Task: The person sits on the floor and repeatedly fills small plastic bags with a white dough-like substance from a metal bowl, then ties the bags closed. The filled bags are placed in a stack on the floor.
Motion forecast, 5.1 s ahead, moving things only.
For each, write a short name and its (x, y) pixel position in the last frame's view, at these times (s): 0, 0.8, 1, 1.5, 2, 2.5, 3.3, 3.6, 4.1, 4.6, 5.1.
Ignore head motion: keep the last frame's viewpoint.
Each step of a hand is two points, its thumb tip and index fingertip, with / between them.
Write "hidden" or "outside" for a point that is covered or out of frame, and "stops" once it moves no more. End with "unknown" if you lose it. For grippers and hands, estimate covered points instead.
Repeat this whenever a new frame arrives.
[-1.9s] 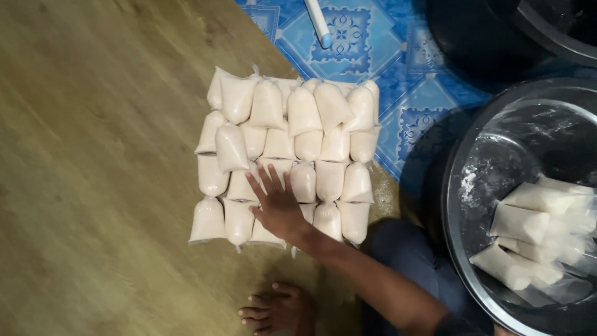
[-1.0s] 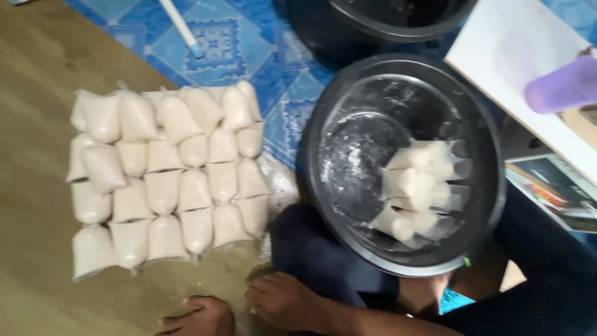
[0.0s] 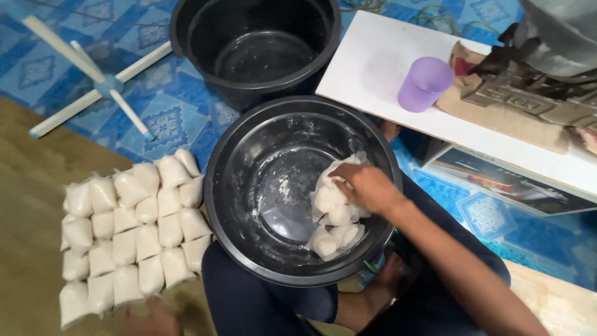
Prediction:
small clear plastic bag of white filling: (324, 243) (326, 247) (327, 248) (328, 250) (327, 246) (327, 248) (323, 235) (321, 242) (322, 214) (346, 141) (381, 121)
right hand: (334, 184)/(331, 179) (339, 189)/(334, 192) (337, 190)/(335, 194) (335, 193)/(332, 196) (339, 249)/(351, 241) (336, 245)/(343, 241) (330, 235)/(351, 237) (328, 233)/(342, 247) (340, 203)/(344, 224) (392, 233)/(385, 162) (421, 182)/(420, 165)

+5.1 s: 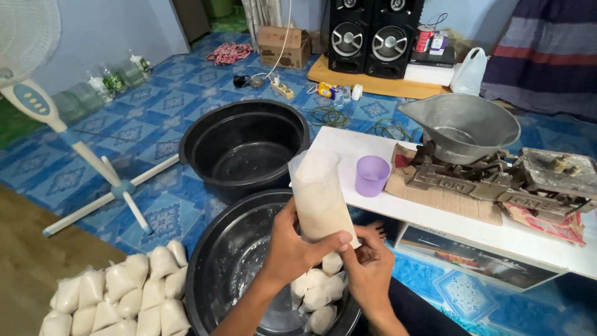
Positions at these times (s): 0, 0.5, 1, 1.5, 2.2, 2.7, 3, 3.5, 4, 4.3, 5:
small clear plastic bag of white filling: (322, 201) (338, 202) (368, 206) (360, 209) (347, 226) (341, 227) (337, 231) (324, 239) (303, 233) (309, 235) (311, 239)
left hand: (346, 236)/(326, 204) (356, 235)/(336, 196) (344, 245)/(332, 216) (339, 249)/(326, 237) (344, 261)/(328, 221) (344, 249)/(336, 224) (359, 255)/(335, 219) (346, 263)/(325, 221) (326, 248)/(317, 214) (336, 243)/(330, 232) (336, 251)/(335, 229)
right hand: (341, 240)/(343, 229) (351, 236)/(354, 217) (357, 242)/(356, 225) (354, 240)/(356, 226) (357, 240)/(352, 220) (355, 246)/(344, 212) (353, 255)/(342, 214) (346, 243)/(345, 189) (313, 215)/(312, 211) (319, 215)/(323, 208) (330, 233)/(326, 233)

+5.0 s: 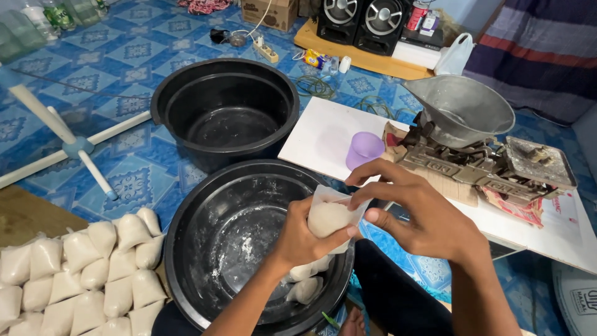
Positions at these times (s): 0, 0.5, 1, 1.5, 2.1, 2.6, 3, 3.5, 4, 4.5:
small clear plastic bag of white filling: (331, 217) (336, 218) (339, 229) (340, 235) (330, 238) (334, 243) (341, 251) (344, 261) (341, 263) (346, 270)
left hand: (356, 230)/(351, 207) (356, 235)/(353, 209) (356, 251)/(359, 216) (353, 252)/(352, 230) (349, 253)/(348, 218) (355, 252)/(341, 248) (359, 265)/(351, 253) (359, 276)/(349, 272) (360, 277)/(336, 273) (357, 291)/(353, 275)
right hand: (366, 213)/(350, 212) (367, 226)/(354, 214) (366, 230)/(363, 232) (375, 235)/(368, 235) (354, 233)/(352, 224) (357, 222)/(358, 222) (371, 295)/(360, 232) (354, 299)/(401, 273) (356, 285)/(396, 287) (375, 288)/(415, 288)

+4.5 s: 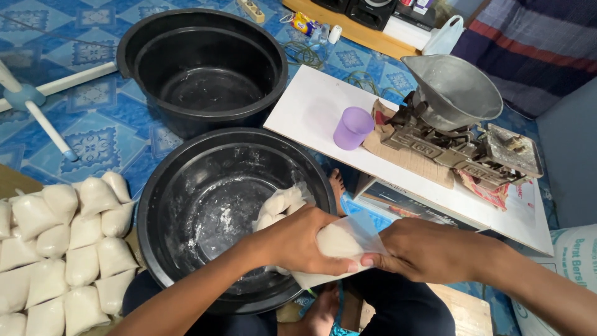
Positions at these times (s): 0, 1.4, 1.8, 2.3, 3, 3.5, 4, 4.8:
small clear plastic bag of white filling: (340, 245) (331, 221) (331, 197) (340, 189) (339, 204) (347, 216) (337, 202) (345, 228)
left hand: (354, 268)/(348, 252) (333, 245)/(335, 175) (345, 213)/(320, 176) (344, 204)/(324, 169) (348, 222)/(342, 186) (354, 224)/(351, 190) (361, 218)/(351, 198) (355, 254)/(353, 220)
right hand: (367, 264)/(404, 265) (339, 214)/(374, 245) (337, 187)/(362, 222) (373, 168)/(359, 216) (357, 170)/(355, 174) (343, 184)/(347, 185) (364, 189)/(370, 187) (360, 275)/(390, 234)

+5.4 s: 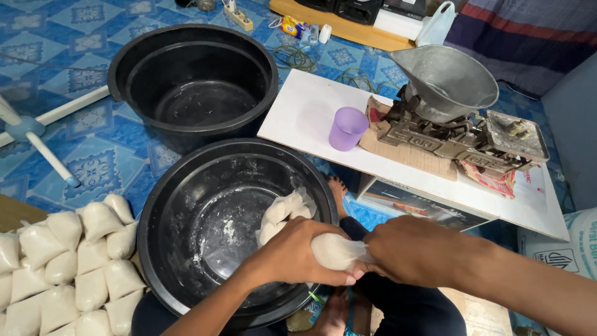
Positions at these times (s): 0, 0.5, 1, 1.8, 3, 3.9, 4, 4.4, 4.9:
small clear plastic bag of white filling: (336, 252) (342, 264) (353, 279) (346, 248) (355, 205) (344, 210) (342, 217) (344, 253) (343, 270)
left hand: (351, 282)/(348, 253) (350, 296)/(351, 264) (355, 308)/(358, 276) (363, 273)/(360, 237) (352, 186)/(347, 172) (365, 219)/(350, 209) (359, 224)/(348, 211) (353, 272)/(348, 245) (351, 291)/(347, 270)
right hand: (357, 270)/(391, 265) (372, 284)/(405, 281) (397, 298)/(439, 303) (388, 263)/(386, 239) (370, 190)/(370, 188) (367, 201)/(367, 184) (373, 223)/(369, 169) (370, 306)/(383, 247) (348, 320)/(394, 274)

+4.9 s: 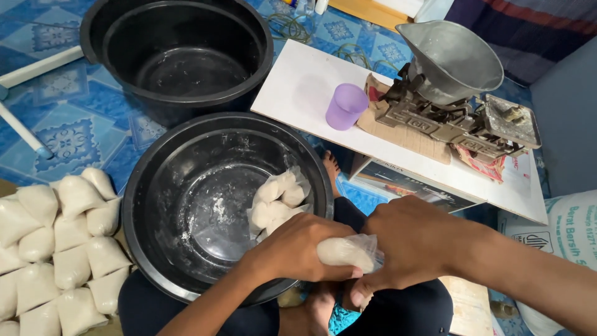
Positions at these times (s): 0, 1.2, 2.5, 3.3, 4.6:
small clear plastic bag of white filling: (347, 253) (342, 277) (335, 193) (350, 195) (352, 178)
left hand: (356, 274)/(351, 253) (345, 300)/(350, 267) (349, 200)/(340, 180) (349, 173)/(349, 168) (353, 160)/(347, 157)
right hand: (352, 303)/(400, 258) (375, 277)/(424, 269) (358, 177)/(356, 172) (362, 172)/(368, 171) (376, 157)/(378, 159)

